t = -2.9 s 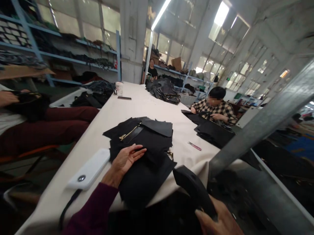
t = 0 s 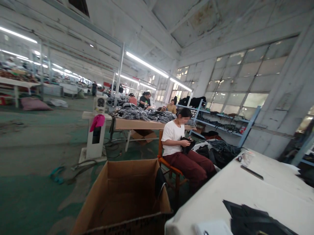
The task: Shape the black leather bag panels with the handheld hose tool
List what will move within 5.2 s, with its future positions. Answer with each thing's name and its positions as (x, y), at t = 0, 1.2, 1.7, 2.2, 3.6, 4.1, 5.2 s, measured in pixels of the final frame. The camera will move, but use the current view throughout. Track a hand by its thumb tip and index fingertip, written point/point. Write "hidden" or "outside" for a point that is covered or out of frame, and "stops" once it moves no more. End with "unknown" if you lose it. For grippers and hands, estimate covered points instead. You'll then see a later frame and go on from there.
black leather bag panel: hidden (277, 181) (250, 195) stops

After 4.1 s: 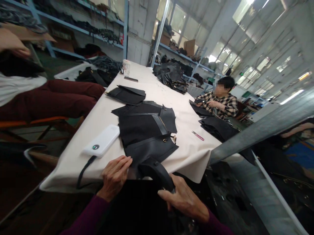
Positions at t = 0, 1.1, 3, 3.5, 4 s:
black handheld hose tool: (158, 174) (188, 146) hidden hidden (198, 182)
black leather bag panel: (145, 138) (151, 142) (158, 107) (144, 89) (148, 140)
left hand: (126, 165)/(134, 160) (126, 165)/(135, 160) (161, 102)/(162, 99) (149, 74)/(149, 72) (155, 163)/(161, 158)
right hand: (161, 191)/(164, 189) (186, 150)/(188, 157) unknown

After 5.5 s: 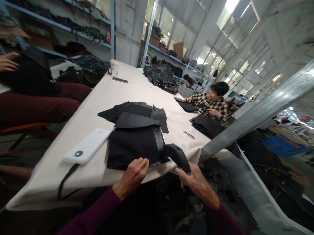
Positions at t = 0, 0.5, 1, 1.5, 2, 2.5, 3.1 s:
black handheld hose tool: (178, 157) (175, 153) (171, 150) (171, 149) (185, 156) (181, 156) (195, 171)
black leather bag panel: (136, 142) (138, 146) (140, 158) (143, 169) (144, 179) (145, 167) (153, 140)
left hand: (144, 168)/(149, 164) (142, 127)/(142, 127) (145, 128)/(143, 132) (147, 144)/(149, 142) (143, 146)/(146, 145) (141, 134)/(144, 132) (136, 128)/(133, 132)
right hand: (177, 169)/(180, 175) (175, 165)/(178, 170) (172, 161)/(173, 163) (172, 160)/(175, 167) (184, 166)/(188, 178) (179, 170)/(184, 179) (197, 187)/(200, 196)

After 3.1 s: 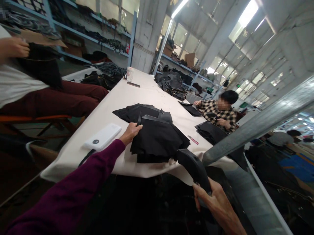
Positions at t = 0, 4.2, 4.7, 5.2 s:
black handheld hose tool: (194, 168) hidden hidden (184, 159)
black leather bag panel: (158, 138) (156, 122) (160, 138) (152, 150)
left hand: (145, 126)/(142, 129) (142, 121)/(135, 130) (152, 136)/(152, 134) (163, 149)/(168, 146)

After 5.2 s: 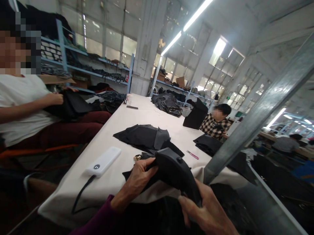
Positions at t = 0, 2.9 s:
black leather bag panel: (150, 168) (160, 162)
left hand: (160, 166)/(164, 162) (139, 199)/(141, 202)

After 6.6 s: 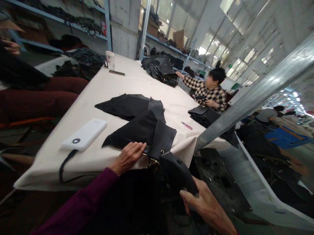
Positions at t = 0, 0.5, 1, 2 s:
black handheld hose tool: (178, 172) (169, 148) (174, 155) (182, 172)
black leather bag panel: (142, 135) (141, 133) (140, 134) (121, 125)
left hand: (142, 151)/(147, 145) (141, 152)/(145, 145) (146, 161)/(151, 162) (145, 145)/(146, 146)
right hand: (182, 190)/(184, 192) (169, 159)/(172, 165) (174, 168)/(178, 173) (185, 187)/(186, 188)

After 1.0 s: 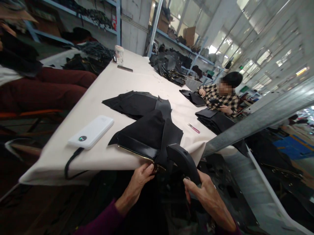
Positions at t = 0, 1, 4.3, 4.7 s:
black handheld hose tool: (184, 163) (192, 183) hidden (159, 168)
black leather bag panel: (147, 136) (129, 126) (121, 76) (121, 76)
black leather bag panel: (136, 104) (136, 104) (161, 121) (153, 134)
left hand: (153, 166)/(157, 166) (153, 149)/(153, 150) (148, 116)/(147, 108) (137, 153)/(139, 145)
right hand: (185, 178)/(188, 184) (197, 201)/(196, 203) unknown

